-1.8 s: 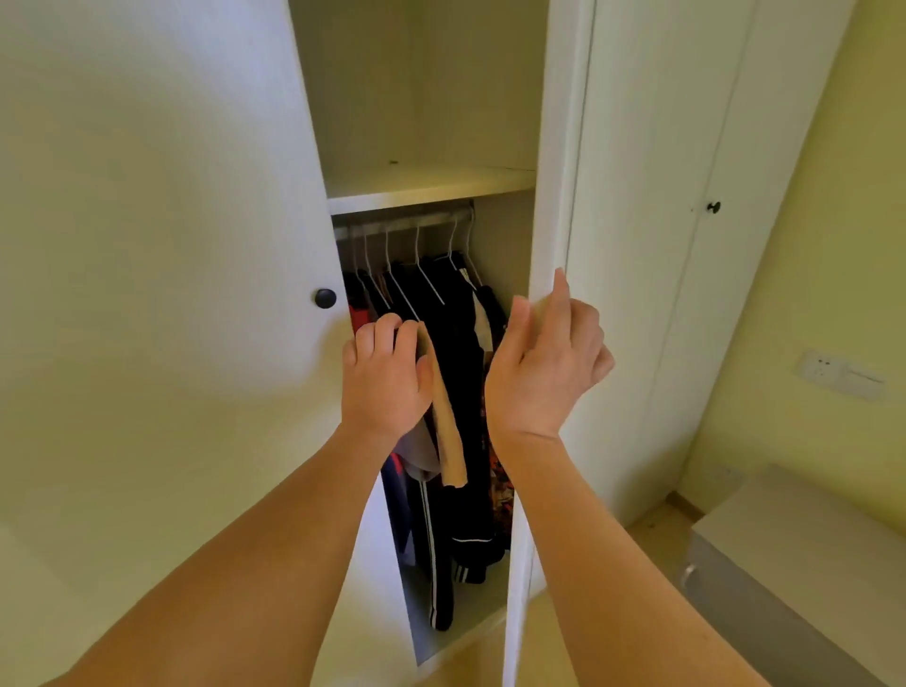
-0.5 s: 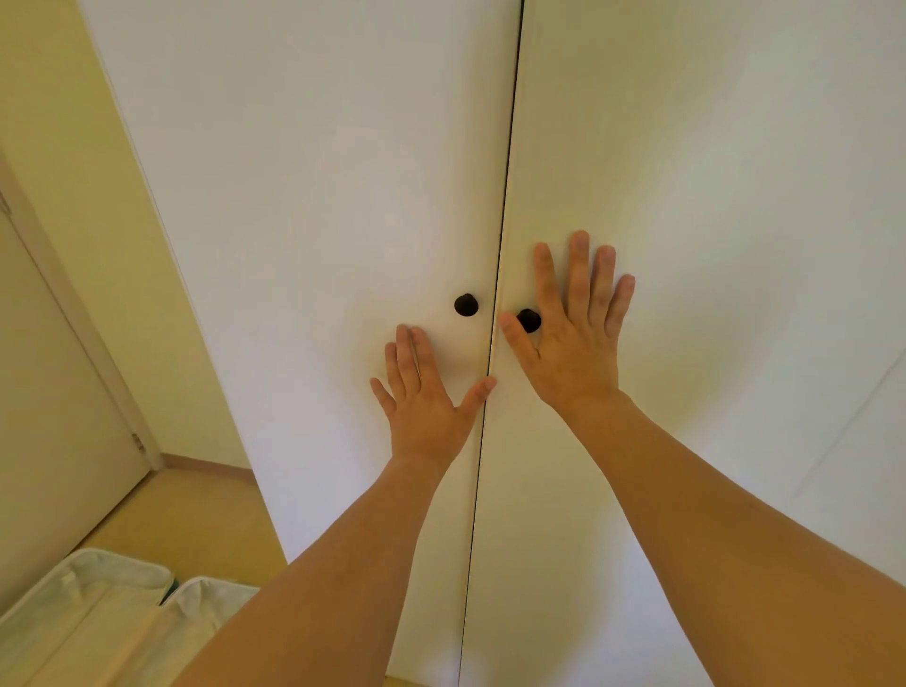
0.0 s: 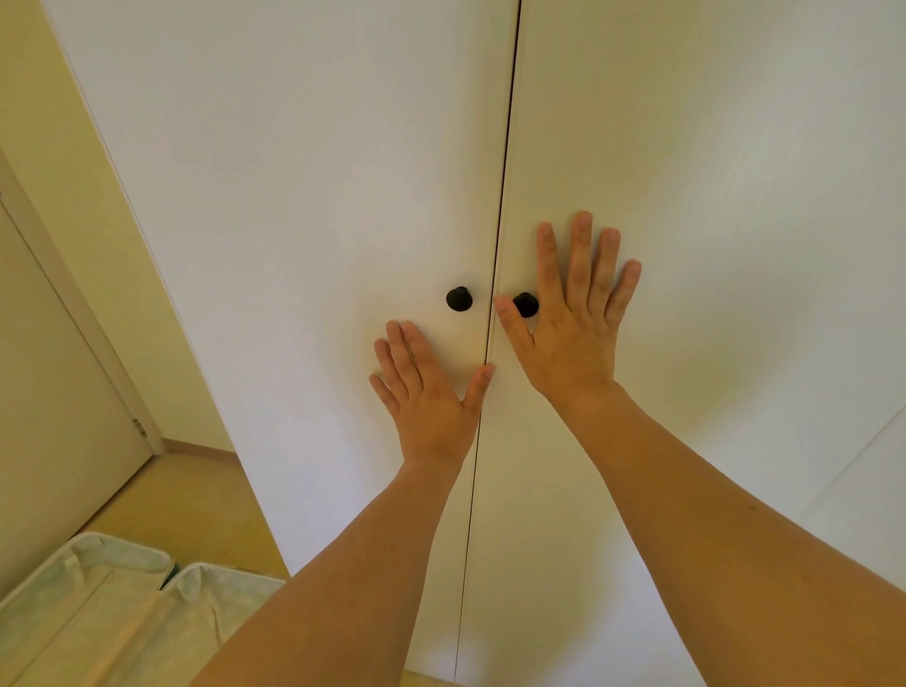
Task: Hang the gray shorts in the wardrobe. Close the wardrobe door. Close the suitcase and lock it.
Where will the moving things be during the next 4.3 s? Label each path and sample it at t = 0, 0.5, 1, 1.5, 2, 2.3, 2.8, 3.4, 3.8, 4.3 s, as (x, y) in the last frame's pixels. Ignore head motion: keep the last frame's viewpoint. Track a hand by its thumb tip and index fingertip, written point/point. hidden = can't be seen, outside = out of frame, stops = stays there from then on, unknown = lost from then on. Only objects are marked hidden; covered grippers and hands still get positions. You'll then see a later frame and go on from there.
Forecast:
white wardrobe door with black knob: (326, 269) (485, 475) (485, 475) (485, 475) (485, 475) (485, 475) (485, 475) hidden hidden hidden
white wardrobe door with black knob: (679, 312) (644, 344) (644, 344) hidden hidden hidden hidden hidden hidden hidden
blue hard-shell suitcase: (127, 616) (127, 616) (127, 616) (127, 616) (127, 616) (127, 616) (127, 616) outside outside outside
left hand: (487, 364)/(400, 326) (435, 382)/(382, 336) (81, 465)/(16, 431) outside outside outside outside outside outside outside
right hand: (503, 291)/(552, 226) (448, 298)/(483, 234) (91, 425)/(82, 357) outside outside (17, 647)/outside (153, 686)/(135, 667) outside outside (130, 675)/(142, 632)

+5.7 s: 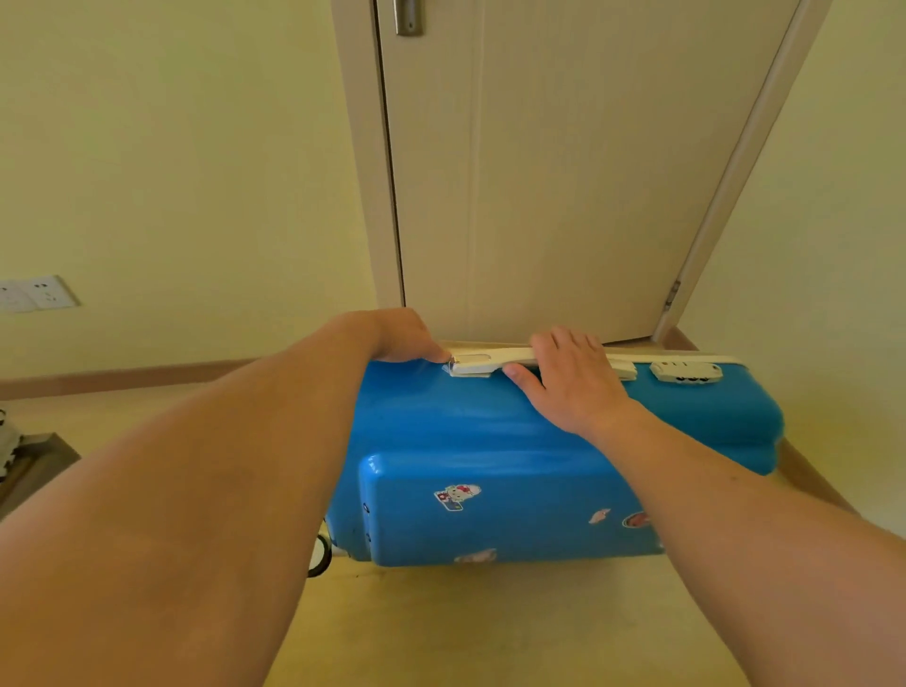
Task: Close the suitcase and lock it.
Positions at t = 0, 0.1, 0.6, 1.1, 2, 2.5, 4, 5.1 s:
blue hard-shell suitcase: (545, 460) (540, 448) (482, 416) (487, 406) (470, 396) (469, 404) (476, 418) (466, 418)
left hand: (450, 354)/(427, 360) (435, 343)/(411, 343) (310, 338)/(250, 339) (348, 339)/(356, 346) (366, 322)/(373, 339) (378, 339)/(380, 362) (400, 527)/(387, 537) (407, 501)/(409, 512)
right hand: (510, 362)/(539, 359) (504, 343)/(532, 340) (460, 290)/(483, 289) (452, 282)/(472, 288) (440, 294)/(455, 301) (416, 338)/(424, 329) (423, 499)/(403, 466) (410, 484)/(412, 473)

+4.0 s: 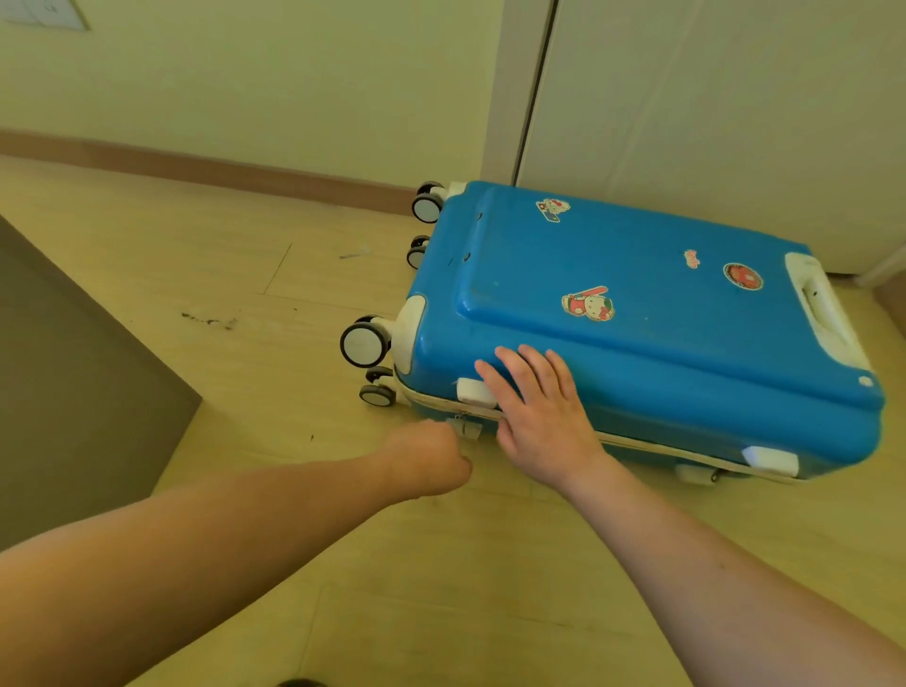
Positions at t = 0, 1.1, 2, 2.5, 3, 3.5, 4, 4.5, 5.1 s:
blue hard-shell suitcase: (630, 326) (612, 322) (608, 325) (574, 306) (530, 291) (549, 289) (569, 293) (579, 321) (590, 341)
left hand: (464, 449)/(445, 458) (478, 412)/(476, 427) (393, 395)/(387, 408) (395, 397)/(377, 413) (391, 394)/(378, 405) (403, 369)/(389, 378) (422, 352)/(393, 365) (424, 369)/(403, 376) (419, 380)/(407, 381)
right hand: (507, 421)/(489, 366) (493, 395)/(501, 380) (504, 394)/(496, 387) (395, 357)/(376, 304) (378, 364)/(378, 321) (408, 368)/(404, 308) (438, 375)/(423, 315) (445, 424)/(429, 367) (440, 459)/(427, 412)

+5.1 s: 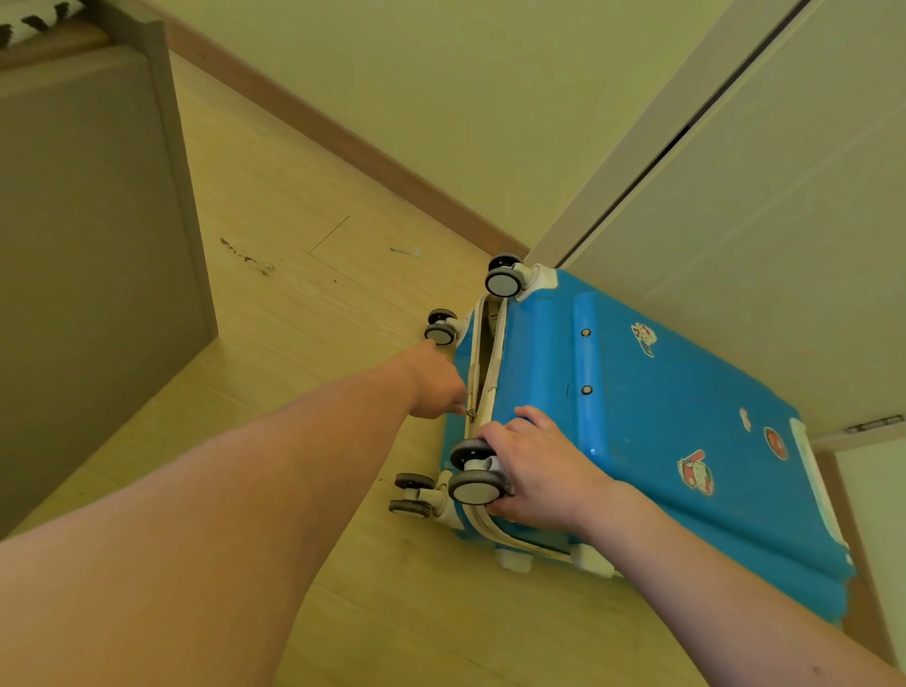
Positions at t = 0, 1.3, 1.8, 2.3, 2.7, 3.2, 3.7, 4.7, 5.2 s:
blue hard-shell suitcase: (644, 439) (578, 408) (583, 409) (592, 412) (661, 438) (712, 499) (712, 527) (718, 520) (759, 547)
left hand: (462, 407)/(445, 402) (451, 377)/(435, 377) (446, 361)/(447, 367) (461, 338)/(452, 342) (514, 326)/(502, 319) (535, 343)/(508, 355) (523, 347)/(527, 364) (523, 355)/(523, 368) (509, 366)/(498, 384)
right hand: (479, 494)/(476, 445) (495, 309)/(504, 275) (504, 288)/(513, 260) (513, 273)/(528, 249) (598, 274)/(630, 247) (608, 352)/(642, 306) (656, 303)/(668, 302) (647, 319)/(651, 352) (628, 322)/(630, 358)

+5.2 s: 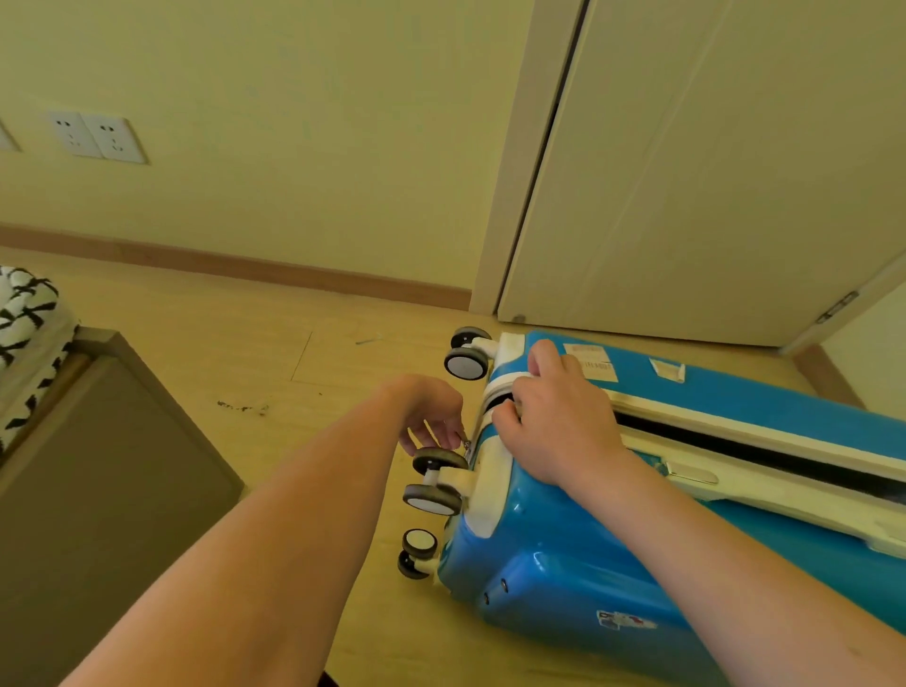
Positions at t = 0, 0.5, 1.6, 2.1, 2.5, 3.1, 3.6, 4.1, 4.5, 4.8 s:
blue hard-shell suitcase: (665, 510) (668, 506) (714, 544) (758, 553) (760, 557) (762, 574) (761, 564) (663, 506) (686, 528) (687, 525)
left hand: (456, 434)/(455, 449) (453, 423)/(457, 438) (471, 380)/(474, 398) (540, 349)/(539, 366) (549, 334)/(538, 360) (528, 359)/(529, 381) (499, 350)/(509, 370) (497, 305)/(488, 329) (527, 315)/(521, 343) (582, 340)/(579, 364)
right hand: (503, 390)/(521, 408) (517, 380)/(526, 399) (546, 405)/(544, 356) (694, 371)/(680, 404) (695, 406)/(685, 405) (632, 469)/(659, 443) (644, 455)/(682, 429) (553, 401)/(603, 379) (613, 434)/(631, 383) (639, 444)/(659, 386)

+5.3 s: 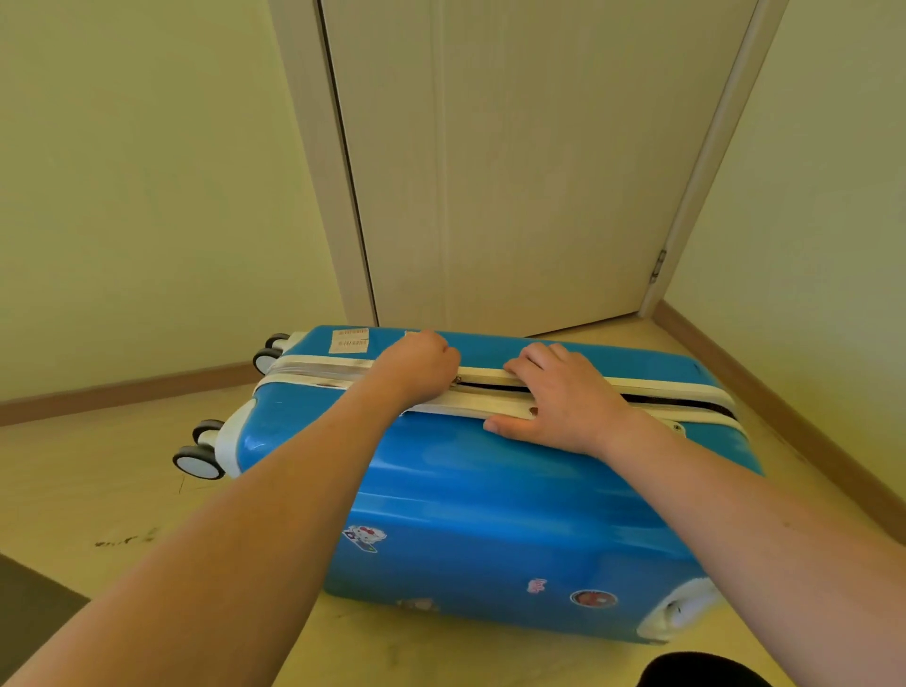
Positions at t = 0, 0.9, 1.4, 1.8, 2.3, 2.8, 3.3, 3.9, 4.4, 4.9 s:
blue hard-shell suitcase: (503, 475) (501, 461) (494, 464) (484, 456) (486, 452) (480, 449) (472, 449) (497, 444) (516, 450) (517, 442)
left hand: (440, 353)/(438, 378) (488, 343)/(486, 365) (551, 347)/(547, 370) (585, 361)/(579, 376) (588, 358)/(585, 374) (594, 355)/(598, 369) (618, 383)/(610, 385) (693, 407)/(666, 389) (758, 409)/(713, 404) (734, 359)/(709, 364)
right hand: (485, 422)/(508, 372) (577, 402)/(597, 371) (578, 409)/(589, 353) (636, 437)/(645, 366) (639, 423)/(647, 361) (638, 416)/(646, 360) (681, 352)/(678, 347) (749, 395)/(701, 415) (762, 424)/(709, 442) (731, 407)/(717, 429)

